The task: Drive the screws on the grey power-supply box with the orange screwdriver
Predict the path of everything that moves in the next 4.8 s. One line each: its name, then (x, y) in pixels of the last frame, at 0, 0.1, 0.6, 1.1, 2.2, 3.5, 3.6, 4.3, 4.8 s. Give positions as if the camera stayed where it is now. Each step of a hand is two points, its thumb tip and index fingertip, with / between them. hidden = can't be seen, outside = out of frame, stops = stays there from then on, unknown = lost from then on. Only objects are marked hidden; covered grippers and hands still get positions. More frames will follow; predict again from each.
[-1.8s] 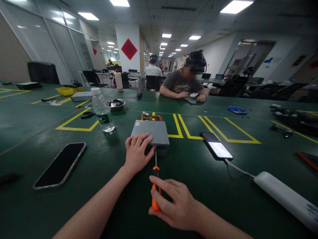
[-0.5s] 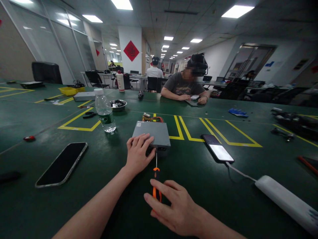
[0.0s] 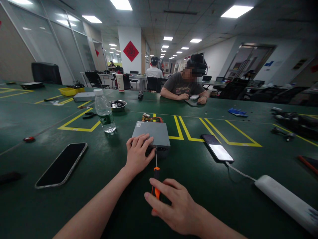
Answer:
right hand: (156, 209)/(149, 197) (156, 209)/(155, 198) (156, 211)/(156, 197) (155, 210)/(155, 196) (155, 216)/(155, 195) (156, 212)/(156, 198) (156, 215)/(157, 197) (154, 212)/(149, 194) (157, 212)/(152, 193)

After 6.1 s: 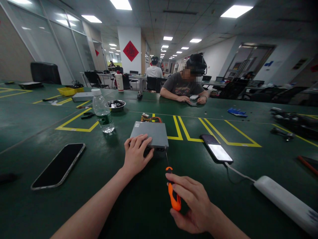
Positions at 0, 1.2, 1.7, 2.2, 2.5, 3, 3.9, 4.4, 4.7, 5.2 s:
orange and black screwdriver: (171, 181) (168, 182) (167, 183) (165, 184) (166, 184) (168, 185) (159, 185) (156, 184) (154, 184) (152, 184)
right hand: (176, 209)/(170, 189) (166, 210)/(161, 190) (165, 213)/(161, 190) (163, 212)/(158, 191) (163, 212)/(165, 194) (163, 220)/(165, 196) (159, 223)/(157, 196) (153, 222)/(152, 196) (152, 219)/(147, 196) (150, 216)/(146, 200)

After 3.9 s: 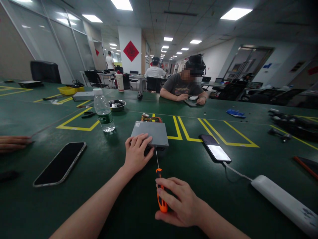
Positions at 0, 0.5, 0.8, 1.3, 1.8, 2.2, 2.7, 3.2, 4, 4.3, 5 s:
orange and black screwdriver: (160, 183) (157, 181) stops
right hand: (159, 218)/(158, 193) (154, 217)/(153, 192) (153, 215)/(148, 193) (151, 211)/(147, 196) (153, 209)/(147, 195) (151, 211)/(146, 195) (152, 212)/(147, 194) (151, 209)/(145, 193) (153, 213)/(156, 196) (154, 210)/(151, 196) (152, 215)/(154, 196)

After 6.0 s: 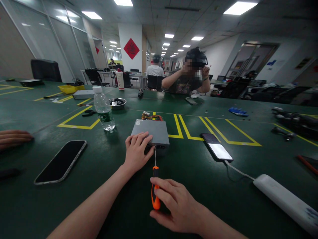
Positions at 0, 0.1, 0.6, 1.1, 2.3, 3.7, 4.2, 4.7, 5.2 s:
orange and black screwdriver: (156, 180) (155, 180) (154, 180) (155, 180) (158, 181) (155, 181) (157, 180) (175, 181) (176, 182)
right hand: (153, 212)/(152, 194) (153, 208)/(147, 193) (151, 208)/(145, 194) (152, 206)/(146, 193) (155, 215)/(157, 195) (148, 213)/(150, 194) (152, 212)/(154, 196) (176, 204)/(172, 193) (175, 193)/(172, 193)

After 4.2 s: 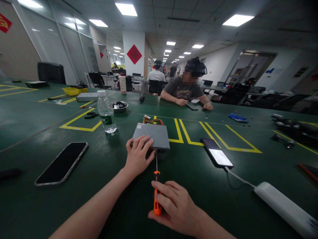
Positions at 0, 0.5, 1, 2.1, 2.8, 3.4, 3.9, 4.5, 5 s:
orange and black screwdriver: (157, 185) (176, 186) (176, 187) (173, 183) (172, 183) (173, 184) (172, 184) (166, 186) (166, 185)
right hand: (152, 216)/(154, 200) (176, 209)/(172, 197) (175, 198)/(172, 197) (170, 197)/(167, 192) (168, 215)/(166, 193) (168, 215)/(166, 196) (166, 217)/(166, 200) (159, 218)/(160, 201) (160, 205)/(162, 197)

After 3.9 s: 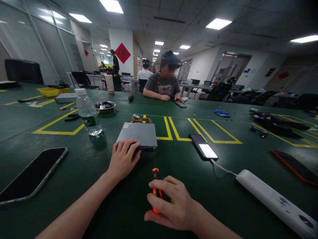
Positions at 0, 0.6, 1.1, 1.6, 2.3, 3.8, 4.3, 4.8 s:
right hand: (148, 218)/(150, 200) (142, 221)/(145, 202) (144, 206)/(147, 197) (150, 202)/(156, 194) (145, 209)/(154, 189) (158, 183)/(160, 184) (152, 190)/(152, 191) (152, 184)/(152, 184)

